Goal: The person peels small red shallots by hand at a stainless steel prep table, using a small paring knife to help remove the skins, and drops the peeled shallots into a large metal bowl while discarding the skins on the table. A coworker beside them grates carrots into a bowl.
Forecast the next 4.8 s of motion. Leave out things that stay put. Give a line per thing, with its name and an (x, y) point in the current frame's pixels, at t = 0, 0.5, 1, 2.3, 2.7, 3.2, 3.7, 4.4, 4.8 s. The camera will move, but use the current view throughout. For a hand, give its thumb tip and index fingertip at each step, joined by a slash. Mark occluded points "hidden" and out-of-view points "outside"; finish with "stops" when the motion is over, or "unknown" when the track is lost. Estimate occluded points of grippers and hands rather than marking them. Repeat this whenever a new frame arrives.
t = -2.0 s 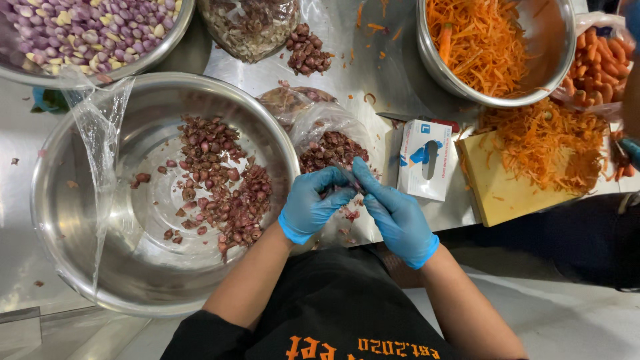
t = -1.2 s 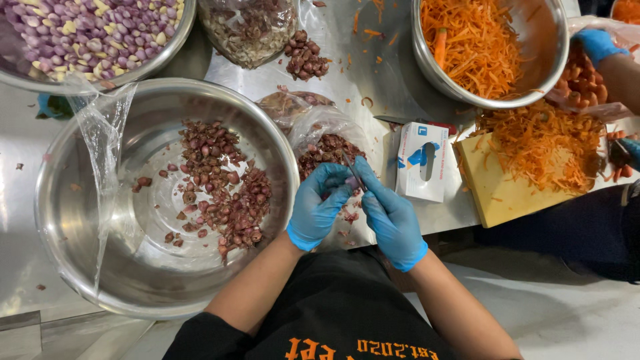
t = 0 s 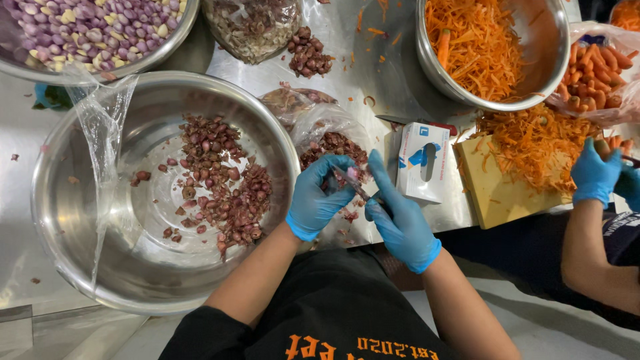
small steel paring knife: (358, 188) (358, 189) (368, 192) (383, 169) (393, 178) (396, 173) (384, 180) (368, 177) (364, 186)
small purple shallot: (352, 174) (341, 186) (352, 176) (357, 186) (361, 193) (365, 187) (366, 179) (214, 69) hidden
left hand: (354, 188)/(350, 167) (351, 192)/(347, 178) (352, 186)/(350, 166) (358, 196)/(353, 179) (363, 199)/(358, 188) (367, 196)/(362, 183) (366, 193)/(359, 166) (238, 49)/(221, 40) (271, 106)/(270, 89)
right hand: (372, 209)/(375, 157) (361, 203)/(359, 169) (370, 203)/(371, 157) (386, 188)/(386, 160) (371, 196)/(367, 187) (376, 186)/(372, 184) (392, 205)/(389, 162) (371, 197)/(366, 176) (360, 196)/(361, 178)

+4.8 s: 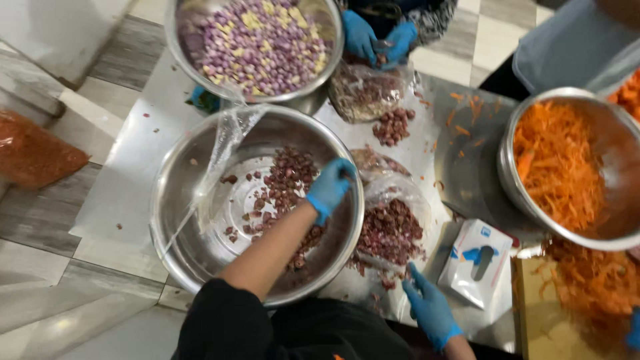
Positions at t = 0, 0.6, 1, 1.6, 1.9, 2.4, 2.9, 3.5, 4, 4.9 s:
small steel paring knife: (408, 270) (425, 253) (420, 259) (412, 265) (419, 268) (417, 268) (387, 293) (386, 288) (390, 289) (381, 260)
small dark red shallot: hidden (404, 242) (414, 262) (410, 270) (411, 277) hidden hidden hidden hidden hidden
left hand: (356, 172)/(361, 159) (399, 247)/(401, 235) (401, 263)/(404, 252) (407, 267)/(409, 260) (411, 280)/(408, 275) (304, 215)/(294, 205) (298, 223)/(296, 209) (288, 210)/(286, 201) (311, 275)/(302, 266) (358, 244)/(372, 256)
right hand: (402, 278)/(407, 261) (429, 270)/(427, 239) (420, 274)/(417, 251) (416, 277)/(414, 259) (419, 272)/(408, 269) (407, 268)/(410, 256) (378, 295)/(382, 286) (378, 287)/(381, 279) (380, 287)/(383, 278) (373, 272)/(376, 250)

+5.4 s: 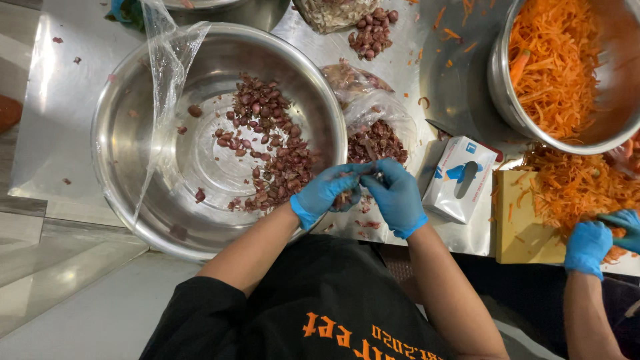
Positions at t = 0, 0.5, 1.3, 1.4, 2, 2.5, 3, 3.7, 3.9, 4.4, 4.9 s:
small steel paring knife: (374, 168) (382, 169) (372, 163) (380, 165) (410, 161) (391, 162) (394, 169) (416, 165) (423, 165) (400, 174) (403, 174)
small red shallot: hidden hidden (363, 167) (370, 168) (388, 159) (394, 167) (385, 175) (393, 174) (389, 170) (390, 175) (385, 180)
left hand: (358, 174)/(371, 171) (282, 115)/(288, 118) (361, 137)/(373, 146) (368, 143)/(384, 149) (381, 152)/(386, 161) (388, 168)/(387, 165) (387, 182)/(393, 172) (391, 176)/(395, 171) (388, 171)/(394, 172) (387, 176)/(395, 168) (388, 186)/(383, 181)
right hand: (366, 179)/(367, 170) (371, 178)/(367, 162) (364, 182)/(376, 155) (369, 180)/(381, 157) (389, 168)/(394, 150) (394, 177)/(399, 152) (398, 177)/(392, 175) (425, 174)/(407, 177) (426, 178)/(420, 163) (404, 198)/(410, 167) (406, 202)/(413, 172)

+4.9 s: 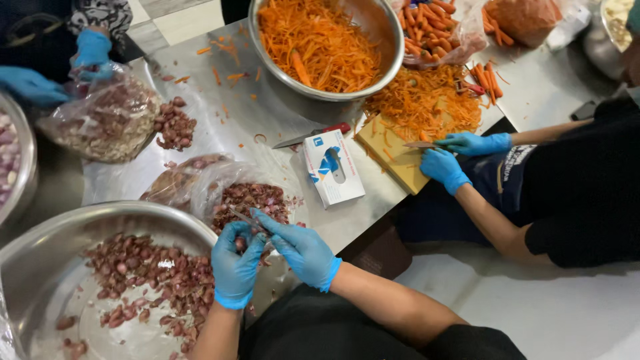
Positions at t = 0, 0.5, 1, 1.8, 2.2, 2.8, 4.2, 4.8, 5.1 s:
small steel paring knife: (252, 222) (282, 208) (249, 211) (233, 212) (233, 215) (253, 203) (250, 214) (255, 202) (269, 189)
small red shallot: (256, 230) (261, 214) (257, 211) (239, 213) (243, 221) (246, 212) stops
left hand: (262, 233)/(255, 232) (263, 206)/(267, 204) (256, 205)/(259, 200) (235, 208)/(237, 202) (236, 216)/(242, 206) (241, 210)/(243, 205) (246, 213)/(245, 211) (244, 213)/(243, 202) (245, 212)/(244, 201)
right hand: (274, 238)/(259, 213) (287, 210)/(273, 203) (268, 225)/(260, 195) (249, 223)/(241, 194) (249, 227)/(245, 203) (259, 212)/(259, 217) (259, 220)/(246, 199) (269, 211)/(253, 201) (275, 196)/(265, 185)

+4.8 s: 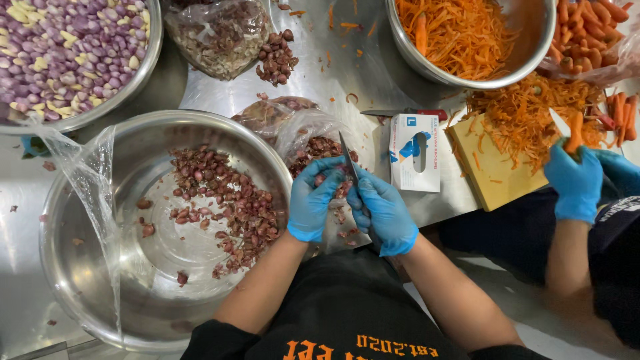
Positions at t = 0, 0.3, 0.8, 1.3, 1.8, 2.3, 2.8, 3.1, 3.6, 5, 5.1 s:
small steel paring knife: (352, 168) (370, 161) (341, 173) (350, 175) (349, 177) (360, 169) (348, 177) (340, 171) (353, 166) (474, 144) (476, 134)
small red shallot: (338, 174) (338, 171) (341, 176) (339, 170) (355, 182) (349, 177) (345, 175) (340, 175) (354, 174) (462, 143) (460, 134)
left hand: (337, 175)/(339, 164) (338, 174)/(339, 163) (339, 181)/(336, 171) (334, 172)/(342, 163) (348, 186)/(353, 181) (345, 182)/(348, 168) (343, 186)/(346, 177) (342, 179)/(345, 172) (347, 176)/(351, 162) (468, 151)/(462, 137) (465, 141)/(459, 128)
right hand: (363, 182)/(348, 166) (375, 170)/(365, 154) (350, 190)/(345, 160) (354, 189)/(349, 157) (358, 189)/(356, 174) (369, 183)/(361, 182) (358, 198)/(353, 162) (355, 191)/(351, 160) (365, 181)/(352, 167) (488, 158)/(469, 131) (490, 147)/(468, 120)

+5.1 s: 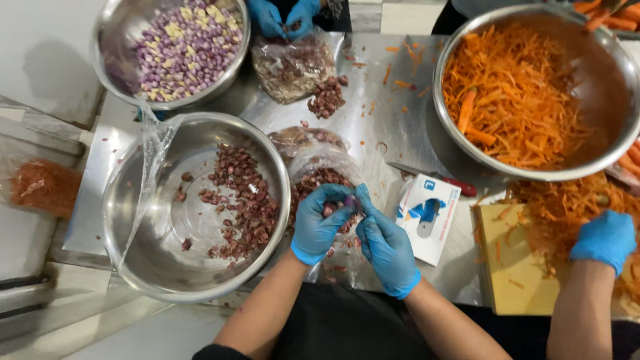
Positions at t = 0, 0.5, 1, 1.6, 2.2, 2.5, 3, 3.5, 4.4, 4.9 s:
small steel paring knife: (359, 205) (360, 187) (306, 183) (313, 166) (326, 198) (322, 200) (332, 222) (341, 233) (356, 212) (352, 220)
small red shallot: (350, 201) (346, 194) (308, 193) (262, 158) hidden hidden hidden hidden hidden hidden
small red shallot: hidden hidden hidden hidden hidden (294, 191) (332, 223) (345, 235) (342, 230) (333, 230)
left hand: (354, 208)/(350, 195) (344, 197)/(343, 191) (318, 196)/(316, 187) (261, 155)/(265, 158) (218, 120)/(236, 130) (298, 194)/(297, 186) (331, 227)/(329, 217) (344, 243)/(344, 235) (327, 237)/(320, 231) (335, 240)/(336, 224)
right hand: (364, 221)/(361, 191) (370, 208)/(367, 176) (320, 203)/(315, 173) (318, 175)/(316, 160) (321, 203)/(323, 194) (327, 204)/(321, 195) (340, 234)/(336, 204) (352, 246)/(347, 223) (357, 229)/(348, 228) (360, 231)/(349, 233)

